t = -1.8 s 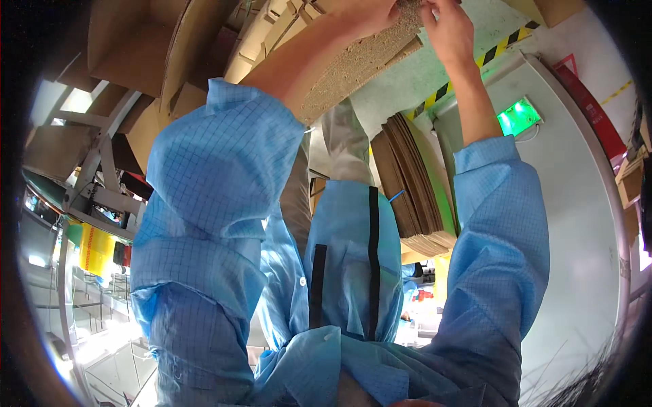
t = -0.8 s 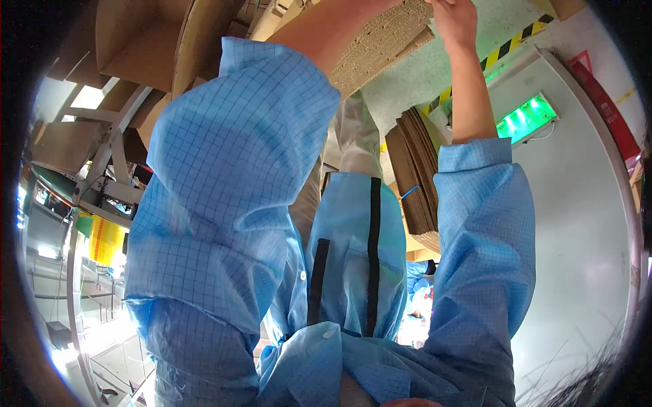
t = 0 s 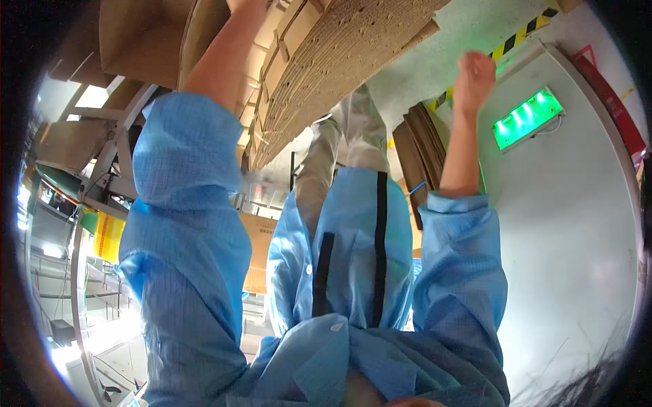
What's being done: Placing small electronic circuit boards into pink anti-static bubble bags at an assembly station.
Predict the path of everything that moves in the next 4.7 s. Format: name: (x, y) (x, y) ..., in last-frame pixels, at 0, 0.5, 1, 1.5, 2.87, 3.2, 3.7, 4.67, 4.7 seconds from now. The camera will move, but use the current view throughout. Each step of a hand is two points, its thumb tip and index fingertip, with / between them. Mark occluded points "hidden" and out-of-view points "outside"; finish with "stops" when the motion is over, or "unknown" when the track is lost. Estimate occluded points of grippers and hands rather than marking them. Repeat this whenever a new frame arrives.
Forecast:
slotted cardboard divider strips: hidden (279, 54) (255, 88) (272, 300) (188, 301) (163, 284) (146, 283) hidden hidden
left hand: outside (293, 71)/(269, 33) (268, 102)/(253, 87) (278, 291)/(257, 289) (196, 306)/(194, 297) (229, 275)/(229, 271) (243, 264)/(245, 260) (229, 266)/(230, 262) (229, 266)/(229, 262)
right hand: (463, 52)/(470, 52) (291, 11)/outside (302, 68)/(335, 39) (286, 278)/(284, 244) (201, 299)/(196, 292) (165, 291)/(163, 285) (149, 281)/(146, 270) (123, 220)/(107, 214) (122, 219)/(104, 213)

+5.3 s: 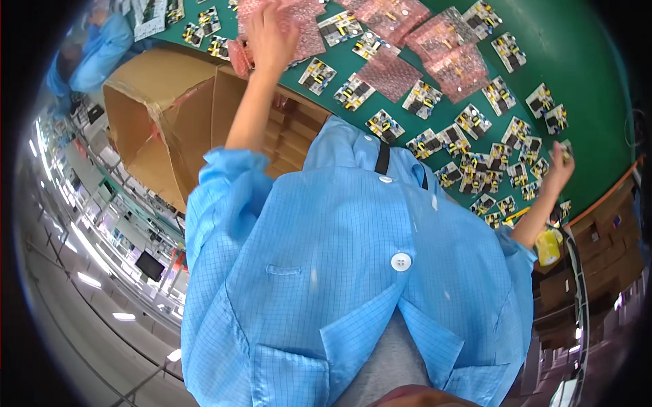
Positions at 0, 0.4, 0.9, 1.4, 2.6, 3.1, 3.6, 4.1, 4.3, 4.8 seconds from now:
small circuit board: (565, 151) (409, 128) (442, 125) (450, 128) (430, 118) (428, 125) (430, 114) (427, 106) (424, 102) (420, 106)
pink bubble bag: (389, 74) (389, 74) (387, 71) (377, 62) (382, 83) (379, 79) (379, 75) (382, 81) (384, 85) (391, 89)
left hand: (289, 16)/(279, 2) (371, 55)/(360, 42) (369, 59)/(362, 47) (398, 75)/(398, 72) (418, 99)/(418, 93) (416, 94)/(416, 89) (396, 84)/(398, 77) (393, 88)/(392, 85) (398, 91)/(398, 88) (399, 92)/(398, 89)
right hand: (556, 144)/(561, 142) (392, 135)/(416, 115) (435, 122)/(453, 119) (439, 123)/(448, 116) (428, 119)/(442, 111) (445, 132)/(444, 127) (432, 130)/(438, 122) (426, 123)/(434, 115) (421, 117)/(429, 108) (419, 122)/(428, 113)

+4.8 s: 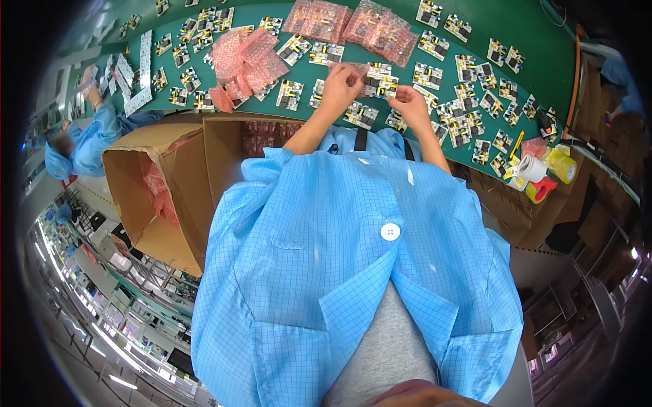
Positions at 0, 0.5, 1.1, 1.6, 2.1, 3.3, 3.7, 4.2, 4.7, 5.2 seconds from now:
small circuit board: (381, 85) (384, 81) (382, 81) (378, 80) (374, 73) hidden hidden hidden hidden hidden
pink bubble bag: (351, 79) (357, 78) (366, 77) (370, 77) (370, 71) hidden hidden hidden hidden hidden
small circuit board: (514, 59) (514, 59) (514, 59) (514, 59) (514, 59) (531, 77) (550, 89) (467, 73) (399, 95) (387, 91)
pink bubble bag: hidden hidden hidden hidden hidden hidden hidden hidden (363, 88) (344, 84)
left hand: (359, 80)/(358, 78) (365, 82)/(364, 77) (363, 87)/(364, 82) (373, 82)/(374, 78) (381, 82)/(380, 76) (307, 30)/(294, 24) (256, 52)/(241, 45) (238, 53)/(232, 46) (340, 91)/(341, 86) (331, 85)/(336, 76)
right hand: (387, 98)/(391, 89) (393, 90)/(395, 86) (388, 96)/(394, 86) (384, 92)/(392, 80) (381, 85)/(393, 73) (535, 84)/(536, 88) (546, 86)/(545, 93) (462, 90)/(466, 90) (392, 111)/(409, 93) (400, 78)/(391, 81)

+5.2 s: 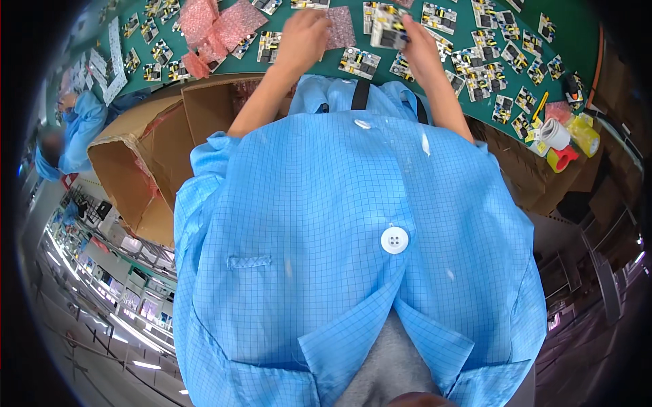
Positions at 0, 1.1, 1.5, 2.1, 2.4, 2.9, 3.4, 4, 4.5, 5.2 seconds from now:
small circuit board: (389, 26) (382, 29) (385, 33) (402, 27) (396, 17) (392, 21) (397, 21) (391, 23) (386, 22) (385, 20)
pink bubble bag: (336, 27) (352, 16) (365, 15) (365, 18) (365, 19) (366, 21) (372, 24) (369, 23) (369, 22) (362, 21)
left hand: (319, 30)/(325, 20) (341, 24)/(340, 16) (355, 23)/(358, 12) (370, 21)/(367, 14) (368, 16)/(366, 14) (368, 24)/(368, 19) (373, 28)/(371, 21) (375, 21)/(376, 14) (370, 19)/(368, 13) (372, 19)/(371, 10)
right hand: (406, 19)/(395, 23) (393, 35)/(395, 26) (399, 41)/(400, 36) (415, 44)/(420, 33) (407, 36)/(414, 26) (410, 33)/(415, 25) (402, 39)/(410, 30) (397, 35)/(406, 27) (395, 31)/(404, 24) (398, 30)/(402, 23)

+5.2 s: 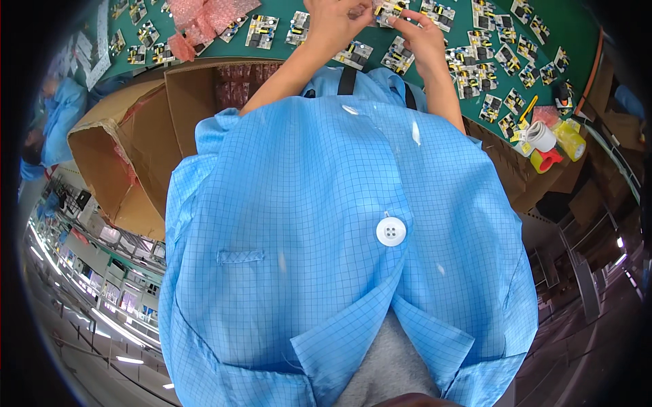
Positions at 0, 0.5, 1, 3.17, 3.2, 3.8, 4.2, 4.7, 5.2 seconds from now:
small circuit board: (388, 11) (366, 28) (353, 46) (347, 23) (348, 22) (362, 13) (344, 8) hidden hidden
pink bubble bag: (361, 10) (336, 36) (325, 61) (325, 31) (324, 31) (349, 18) (332, 9) outside outside
left hand: (372, 9)/(372, 0) (309, 17)/(315, 6) (342, 53)/(349, 34) (337, 20)/(348, 8) (337, 21)/(347, 9) (378, 40)/(385, 34) (356, 17)/(365, 21) outside outside
right hand: (395, 23)/(400, 16) (397, 43)/(390, 22) (384, 60)/(372, 33) (377, 38)/(371, 13) (379, 40)/(373, 14) (385, 23)/(385, 3) (390, 22)/outside outside outside

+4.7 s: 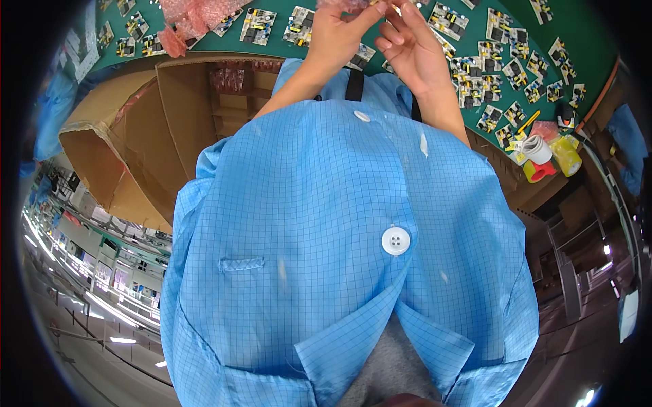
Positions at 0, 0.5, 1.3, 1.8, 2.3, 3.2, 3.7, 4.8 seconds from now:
pink bubble bag: (351, 4) outside hidden hidden hidden hidden hidden hidden
small circuit board: hidden hidden (580, 83) (580, 83) (580, 83) (577, 98) hidden outside
left hand: (384, 5)/(387, 2) outside outside outside/(389, 12) unknown
right hand: (408, 9)/(399, 3) outside (577, 50)/(570, 50) (552, 56)/(572, 85) outside (580, 89)/(575, 90) outside (585, 69)/(590, 83)

